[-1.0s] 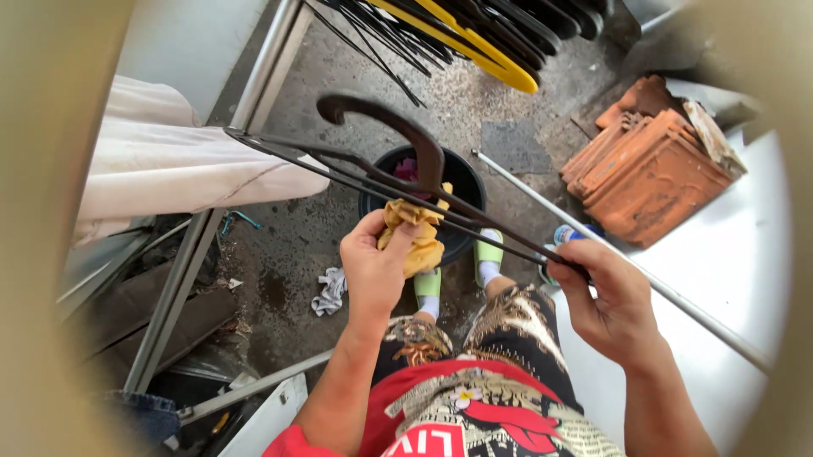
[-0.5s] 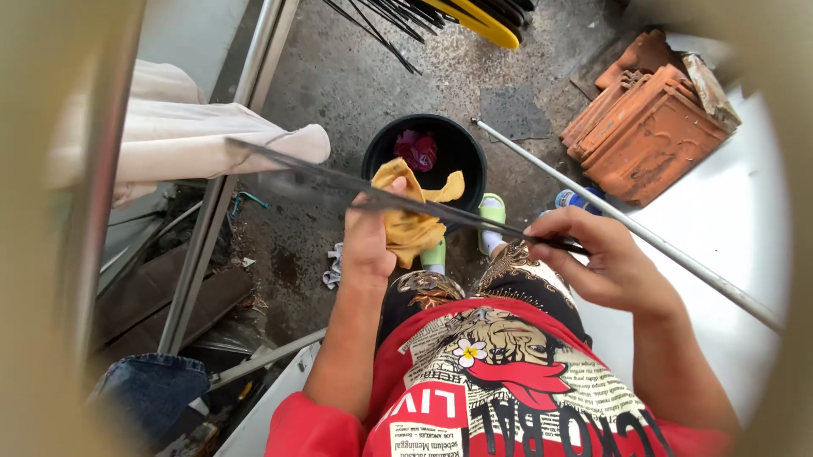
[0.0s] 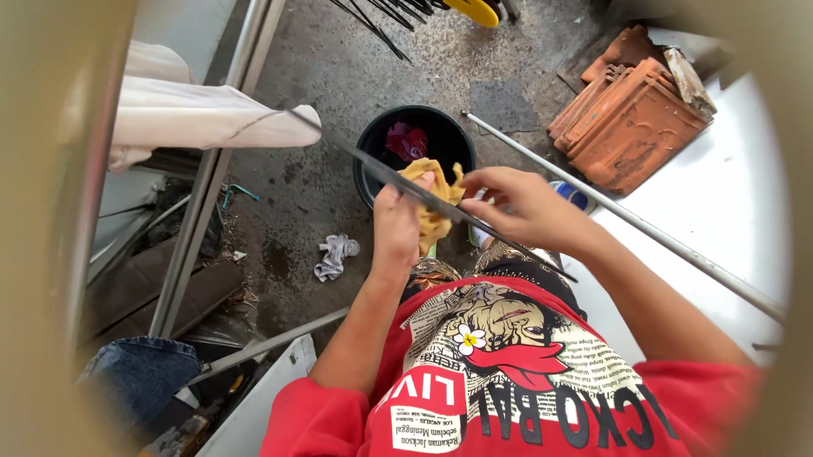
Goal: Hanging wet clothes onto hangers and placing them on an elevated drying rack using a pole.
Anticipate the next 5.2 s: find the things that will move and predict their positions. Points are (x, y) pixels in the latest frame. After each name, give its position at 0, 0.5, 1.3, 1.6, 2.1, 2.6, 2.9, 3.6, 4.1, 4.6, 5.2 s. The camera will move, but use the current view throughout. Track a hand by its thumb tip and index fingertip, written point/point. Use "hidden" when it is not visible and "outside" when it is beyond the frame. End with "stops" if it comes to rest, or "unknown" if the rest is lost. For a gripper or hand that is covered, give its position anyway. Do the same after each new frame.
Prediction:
black plastic hanger: (426, 199) (434, 192) (470, 183) (480, 182) (476, 196) (473, 172) (436, 167) (441, 157) (470, 159) (480, 168) (455, 173)
small yellow garment: (432, 203) (442, 217) (445, 220) (457, 227) (513, 213) (477, 225) (449, 247) (434, 232) (468, 219) (462, 215) (456, 222)
left hand: (424, 176)/(430, 171) (439, 192)/(444, 185) (429, 199)/(436, 199) (430, 204)/(434, 202) (442, 210)/(449, 217) (424, 224)/(432, 235) (401, 211)/(414, 216) (377, 196)/(393, 203) (440, 227)/(425, 207) (414, 196)/(434, 197) (411, 215)/(415, 212)
right hand: (472, 205)/(466, 186) (456, 227)/(459, 210) (479, 234)/(477, 215) (492, 213)/(490, 203) (546, 150)/(541, 149) (519, 150)/(522, 141) (556, 221)/(503, 219) (481, 273)/(471, 241) (506, 247)/(495, 227) (521, 250)/(509, 230) (517, 258)/(499, 240)

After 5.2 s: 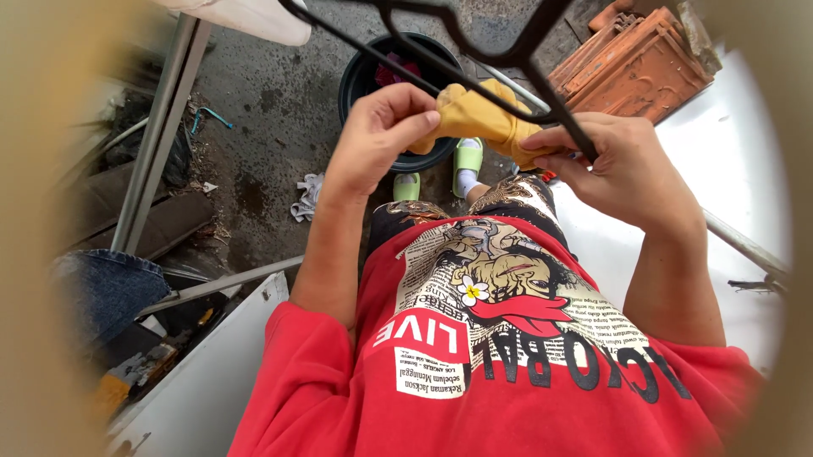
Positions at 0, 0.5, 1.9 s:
black plastic hanger: (489, 58) (476, 70) (535, 73)
small yellow garment: (483, 121) (464, 122) (525, 128)
left hand: (433, 114)/(437, 113) (411, 104)/(414, 84) (397, 159)/(400, 132)
right hand: (546, 161)/(529, 136) (555, 167)/(537, 144) (664, 98)/(637, 86)

